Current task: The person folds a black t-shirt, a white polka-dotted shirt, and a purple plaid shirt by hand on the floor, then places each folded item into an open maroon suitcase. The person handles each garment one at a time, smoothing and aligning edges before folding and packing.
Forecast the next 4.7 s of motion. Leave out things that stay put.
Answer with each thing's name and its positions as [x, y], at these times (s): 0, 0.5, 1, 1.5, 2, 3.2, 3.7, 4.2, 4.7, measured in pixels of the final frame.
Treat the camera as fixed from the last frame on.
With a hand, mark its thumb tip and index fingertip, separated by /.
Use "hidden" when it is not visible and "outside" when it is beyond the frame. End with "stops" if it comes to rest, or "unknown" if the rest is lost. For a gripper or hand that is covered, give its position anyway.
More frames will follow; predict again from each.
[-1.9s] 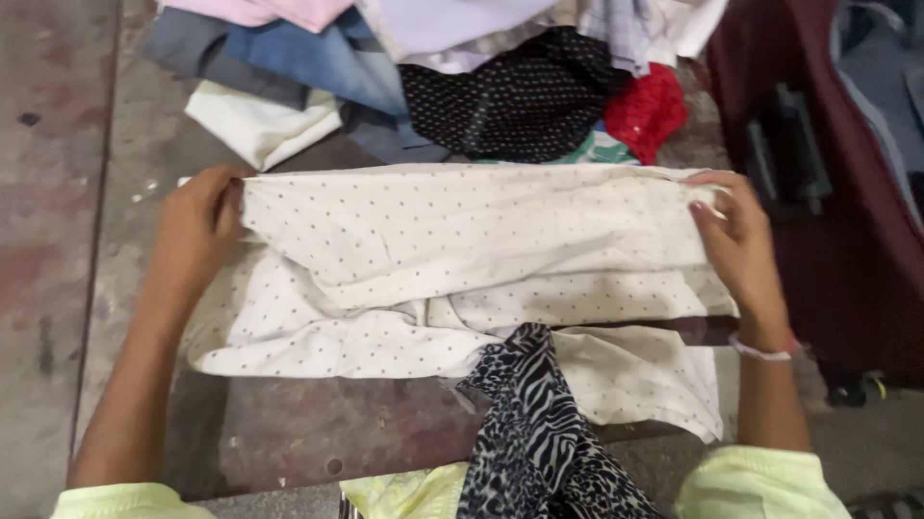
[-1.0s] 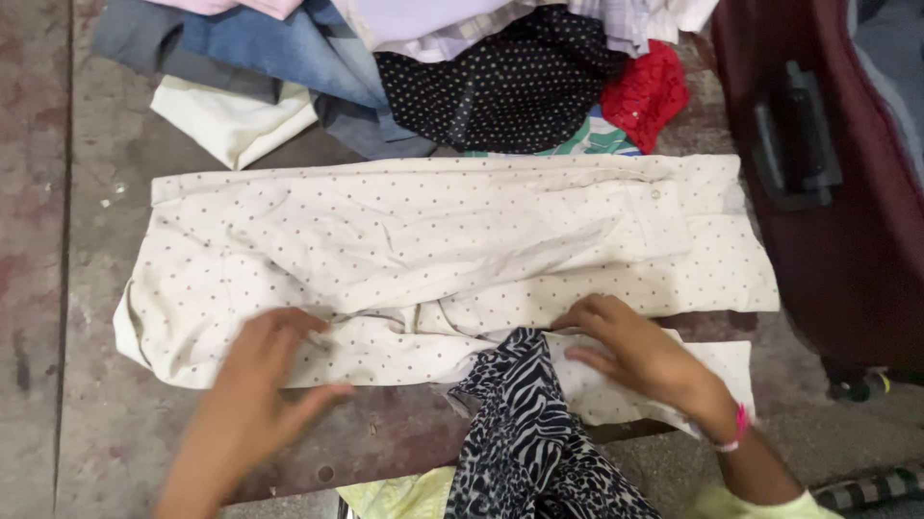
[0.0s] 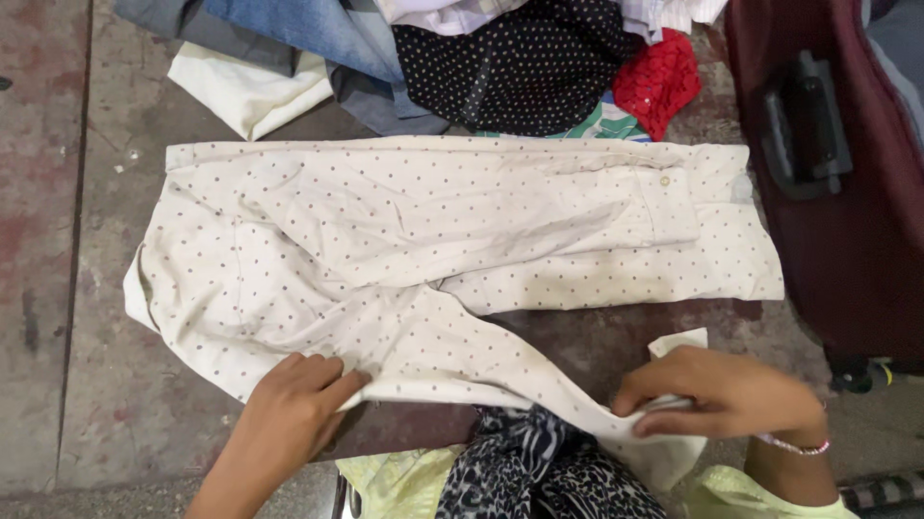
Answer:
white polka-dotted shirt: [440, 259] [448, 253] [456, 237] [453, 239] [445, 240] [457, 240] [450, 236] [451, 242] [453, 243]
left hand: [349, 407]/[367, 372] [304, 361]/[325, 320] [291, 230]/[277, 213] [235, 252]/[241, 236] [226, 266]/[229, 256] [223, 264]/[237, 246] [215, 269]/[244, 238] [351, 311]/[354, 270] [351, 299]/[371, 247]
right hand: [647, 433]/[627, 411] [608, 376]/[590, 344] [724, 227]/[712, 229] [733, 223]/[725, 218] [685, 232]/[675, 221] [716, 222]/[729, 200] [708, 220]/[764, 191] [715, 215]/[753, 209] [727, 211]/[736, 199]

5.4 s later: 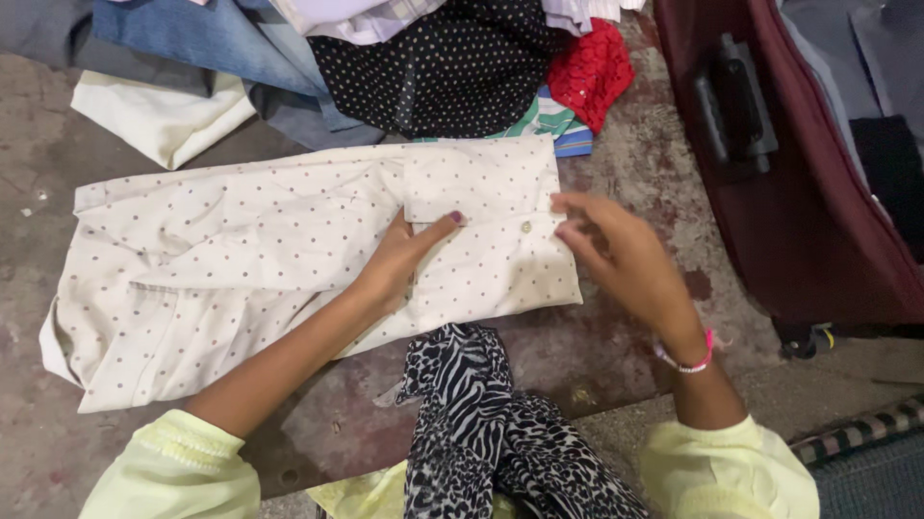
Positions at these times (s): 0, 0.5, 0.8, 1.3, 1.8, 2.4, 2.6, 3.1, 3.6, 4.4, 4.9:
white polka-dotted shirt: [325, 259] [327, 251] [315, 257] [312, 251] [321, 251] [329, 267] [324, 267] [308, 260] [351, 253] [321, 249] [515, 200]
left hand: [452, 218]/[448, 201] [429, 212]/[433, 216] [414, 204]/[441, 212] [433, 223]/[445, 224] [434, 214]/[419, 226] [340, 236]/[324, 200] [335, 237]/[311, 188] [297, 249]/[272, 184] [349, 255]/[323, 193] [416, 261]/[383, 196] [430, 235]/[445, 193]
right hand: [554, 237]/[553, 196] [443, 266]/[431, 230] [443, 265]/[441, 253] [442, 226]/[444, 204] [586, 222]/[582, 202] [528, 242]/[526, 209] [517, 252]/[516, 215] [509, 253]/[508, 215] [498, 222]/[500, 182] [501, 199]/[494, 176] [654, 145]/[647, 114]

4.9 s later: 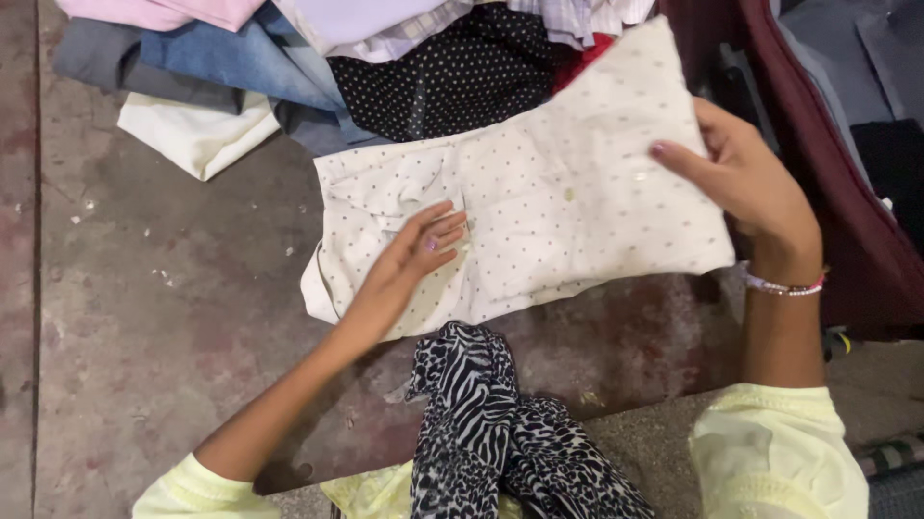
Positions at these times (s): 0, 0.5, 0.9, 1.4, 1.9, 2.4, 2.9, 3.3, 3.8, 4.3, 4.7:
white polka-dotted shirt: [520, 209] [429, 232] [404, 229] [390, 242] [383, 230] [388, 235] [391, 232] [368, 228] [403, 242] [419, 273] [419, 272]
left hand: [435, 240]/[451, 202] [394, 254]/[370, 204] [340, 293]/[314, 202] [315, 295]/[287, 228] [428, 328]/[400, 255] [450, 339]/[435, 261] [452, 313]/[451, 234] [399, 286]/[414, 217] [345, 244]/[377, 233] [336, 251]/[360, 255] [345, 280]/[376, 277]
right hand: [653, 154]/[647, 125] [488, 214]/[465, 168] [492, 220]/[485, 168] [431, 260]/[423, 190] [411, 270]/[398, 204] [480, 192]/[488, 139] [475, 182]/[480, 131] [498, 275]/[499, 265] [569, 447]/[599, 447] [513, 225]/[505, 211] [501, 248]/[500, 182]

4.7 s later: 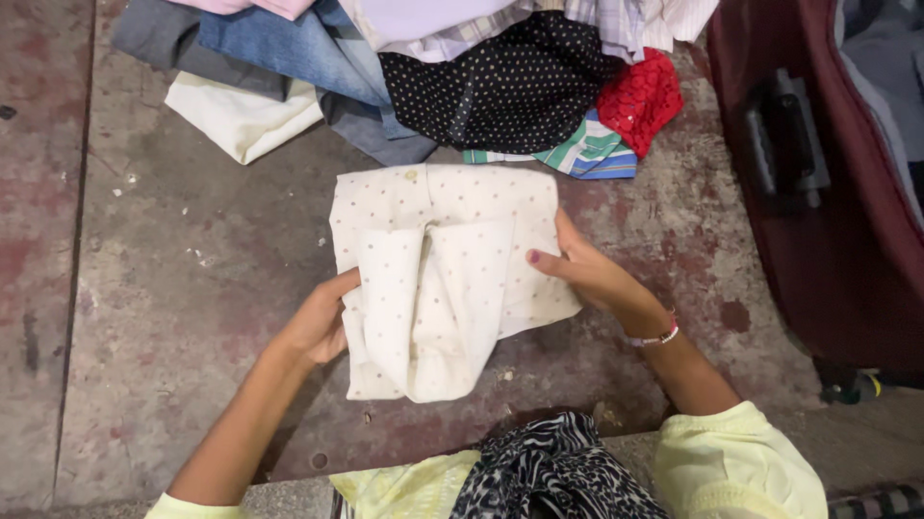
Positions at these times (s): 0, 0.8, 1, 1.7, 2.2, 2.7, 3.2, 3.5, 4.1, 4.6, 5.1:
left hand: [370, 275]/[400, 275] [364, 291]/[339, 236] [477, 354]/[480, 296] [488, 342]/[504, 294] [499, 350]/[507, 323] [486, 370]/[512, 336] [443, 338]/[427, 276] [425, 325]/[423, 257] [422, 345]/[439, 283] [413, 351]/[435, 293] [388, 305]/[345, 276]
right hand: [530, 258]/[533, 194] [542, 302]/[557, 246] [538, 334]/[537, 281] [537, 328]/[556, 313] [515, 343]/[528, 305] [573, 327]/[567, 298] [516, 324]/[513, 294] [462, 330]/[484, 278] [485, 343]/[473, 280] [468, 345]/[466, 286] [498, 281]/[548, 208]

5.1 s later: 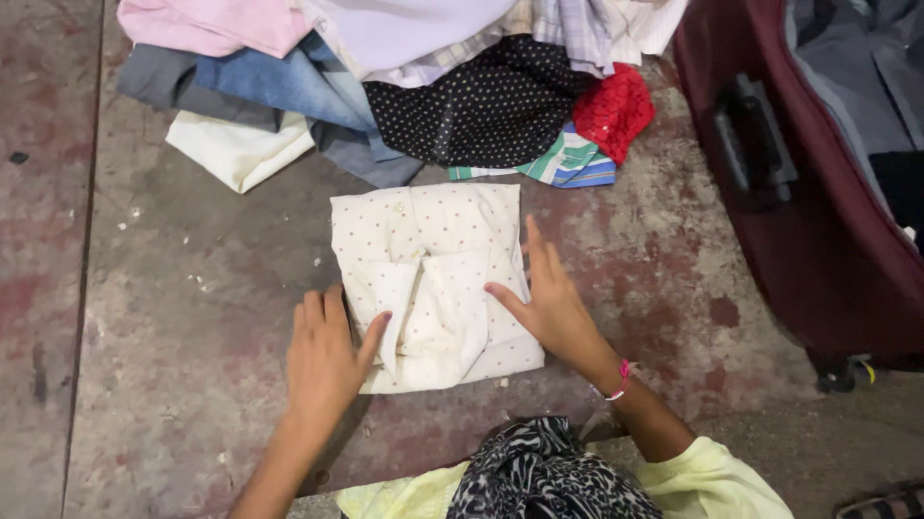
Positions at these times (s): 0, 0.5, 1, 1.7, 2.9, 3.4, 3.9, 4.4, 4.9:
white polka-dotted shirt: [433, 285] [444, 299] [535, 288] outside outside outside outside stops
purple plaid garment: [433, 32] [433, 32] [433, 32] [433, 32] [433, 32] [433, 32] outside outside [467, 192]
left hand: [384, 320]/[342, 294] [378, 317]/[364, 294] [437, 300]/[431, 232] [889, 130]/[910, 106] [910, 261]/outside [821, 210]/[866, 191] [525, 54]/outside [412, 125]/[399, 113] [490, 293]/[478, 263]
right hand: [489, 291]/[532, 218] [504, 314]/[509, 282] [563, 324]/[561, 270] outside outside outside [664, 223]/[660, 189] [547, 156]/[541, 113] [446, 155]/[441, 68]

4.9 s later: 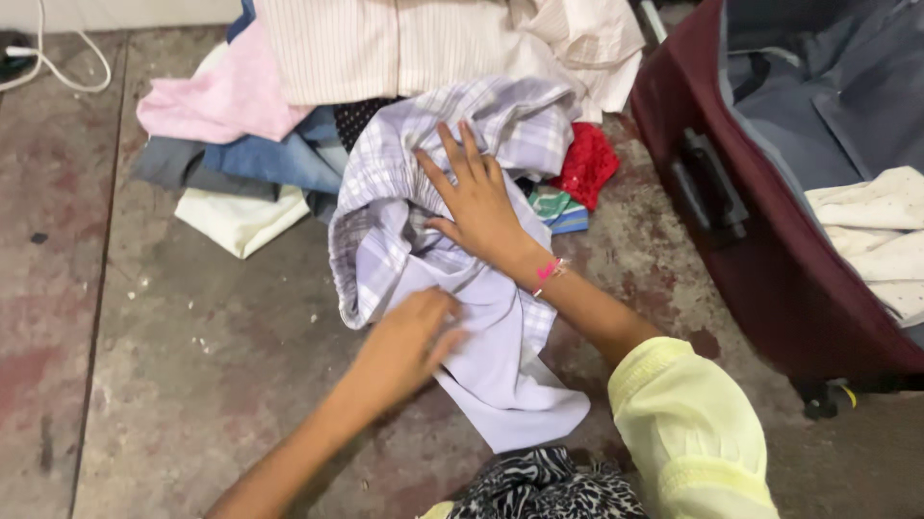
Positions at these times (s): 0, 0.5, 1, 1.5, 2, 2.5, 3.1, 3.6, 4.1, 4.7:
purple plaid garment: [455, 252] [461, 257] [462, 261] [489, 254] [426, 296] [432, 334] [424, 302] [431, 320] [442, 346] [444, 350]
left hand: [467, 345]/[456, 318] [367, 297]/[359, 256] [344, 289]/[343, 244] [366, 314]/[326, 287] [220, 286]/[175, 314] [174, 247]/[159, 224] [317, 169]/[310, 168] [365, 210]/[351, 193] [433, 263]/[406, 218] [433, 272]/[408, 218]
right hand: [425, 223]/[415, 152] [463, 202]/[445, 155] [502, 143]/[498, 123] [626, 129]/[633, 97] [721, 246]/[679, 241] [707, 323]/[721, 248] [515, 162]/[524, 132] [504, 200]/[517, 183] [457, 256]/[467, 225] [467, 288]/[453, 216]

